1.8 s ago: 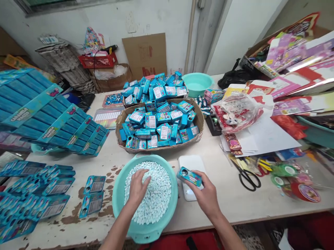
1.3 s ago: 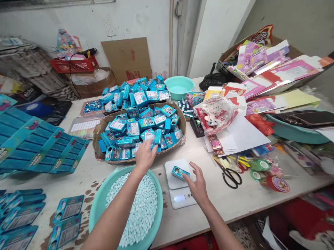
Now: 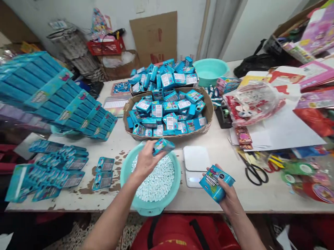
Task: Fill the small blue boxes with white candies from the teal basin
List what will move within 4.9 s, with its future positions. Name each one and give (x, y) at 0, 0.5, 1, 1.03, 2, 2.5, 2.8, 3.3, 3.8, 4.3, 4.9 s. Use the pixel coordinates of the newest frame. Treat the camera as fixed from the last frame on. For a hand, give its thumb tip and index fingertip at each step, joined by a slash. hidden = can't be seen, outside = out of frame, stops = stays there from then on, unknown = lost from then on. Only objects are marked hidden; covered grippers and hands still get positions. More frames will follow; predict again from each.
small blue candy box: (163, 147) (159, 171) (167, 177) (166, 176) (167, 177) (129, 158) (115, 150) (112, 153) stops
small blue candy box: (217, 183) (222, 181) (228, 178) (228, 178) (228, 178) (228, 178) (229, 175) (205, 179) (163, 175) (156, 181) (156, 179)
left hand: (167, 151)/(163, 142) (160, 176)/(157, 165) (163, 178)/(165, 168) (158, 173)/(162, 165) (163, 181)/(164, 164) unknown

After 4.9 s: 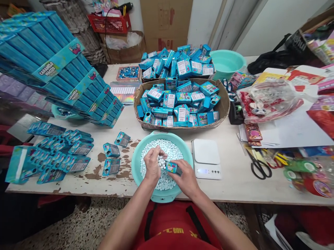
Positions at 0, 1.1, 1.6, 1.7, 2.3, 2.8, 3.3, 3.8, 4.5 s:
small blue candy box: (173, 168) (177, 168) (183, 162) (183, 162) (171, 169) (172, 167) (171, 168) (173, 168) (175, 166)
left hand: (159, 147)/(161, 153) (156, 146)/(159, 146) (174, 177)/(173, 172) (167, 172)/(166, 171) (154, 149)/(158, 155) (159, 147)/(162, 154) (162, 148)/(163, 151) stops
right hand: (170, 171)/(169, 162) (178, 173)/(179, 163) (184, 166)/(186, 158) (182, 166)/(184, 158) (171, 172)/(169, 164) (172, 172)/(171, 163) (173, 171)/(171, 162) (174, 170)/(173, 161) (174, 168)/(173, 159)

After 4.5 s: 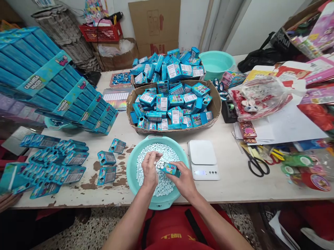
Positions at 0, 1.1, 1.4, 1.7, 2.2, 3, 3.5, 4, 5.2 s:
small blue candy box: (170, 169) (170, 165) (185, 163) (207, 152) (206, 152) (206, 152) (189, 159) (180, 178) (207, 151)
left hand: (154, 152)/(158, 154) (166, 169)/(168, 160) (155, 162)/(157, 158) (157, 163)/(157, 162) (161, 160)/(161, 159) (161, 161)/(161, 161) (161, 149)/(169, 149) (161, 156)/(166, 158) (166, 160)/(166, 158)
right hand: (168, 173)/(168, 164) (170, 169)/(172, 161) (188, 168)/(191, 158) (209, 154)/(211, 148) (234, 164)/(233, 162) (215, 160)/(221, 153) (188, 163)/(190, 154) (175, 176)/(180, 174) (206, 153)/(211, 150)

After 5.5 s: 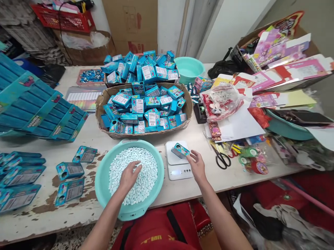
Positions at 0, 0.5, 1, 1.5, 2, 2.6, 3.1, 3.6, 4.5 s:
small blue candy box: (181, 151) (181, 151) (181, 151) (181, 149) (155, 169) (152, 166) (88, 157) (90, 162) (90, 162)
left hand: (141, 165)/(142, 163) (145, 159)/(145, 158) (167, 150)/(168, 147) (172, 144)/(174, 142) (137, 156)/(146, 158) (138, 168)/(140, 153) (89, 159)/(81, 155) (108, 166)/(108, 159) (144, 172)/(142, 175)
right hand: (188, 156)/(191, 151) (202, 168)/(203, 167) (207, 177)/(207, 176) (181, 153)/(183, 148) (152, 175)/(154, 166) (154, 172)/(156, 162) (153, 119)/(162, 112) unknown

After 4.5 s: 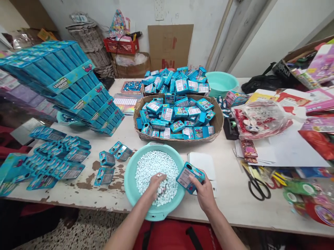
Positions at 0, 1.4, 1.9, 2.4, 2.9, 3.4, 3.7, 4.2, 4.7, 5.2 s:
small blue candy box: (190, 178) (167, 181) (167, 180) (167, 181) (181, 172) (173, 175) (165, 181) stops
left hand: (167, 175)/(164, 178) (156, 158)/(157, 162) (158, 160)/(158, 164) (160, 161)/(163, 161) (175, 189)/(177, 181) (155, 165)/(156, 172) (148, 159)/(150, 164) (149, 156)/(151, 164) (156, 158)/(155, 168) (144, 155)/(147, 165)
right hand: (190, 175)/(192, 170) (164, 184)/(165, 175) (164, 184)/(165, 175) (164, 184)/(165, 175) (179, 175)/(183, 167) (170, 179)/(174, 171) (162, 184)/(163, 176) stops

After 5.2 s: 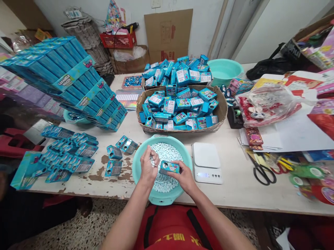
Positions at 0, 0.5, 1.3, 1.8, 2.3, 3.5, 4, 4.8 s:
small blue candy box: (170, 168) (169, 168) (212, 152) stops
small blue candy box: hidden hidden (147, 115) (164, 143) (181, 166) (168, 168) (170, 168) (172, 168)
handful of white candies: (153, 160) (162, 164) hidden hidden hidden hidden hidden hidden
left hand: (149, 144)/(152, 154) (157, 148)/(160, 157) (154, 121)/(148, 115) (163, 142)/(159, 135) (164, 163)/(158, 155) (158, 149)/(158, 148) (158, 147)/(160, 152) (155, 146)/(158, 150)
right hand: (168, 172)/(170, 164) (168, 171)/(168, 163) (210, 153)/(215, 150) (184, 168)/(194, 151) (178, 170)/(183, 160) (167, 171)/(167, 163) (168, 171)/(167, 163) (171, 171)/(172, 163)

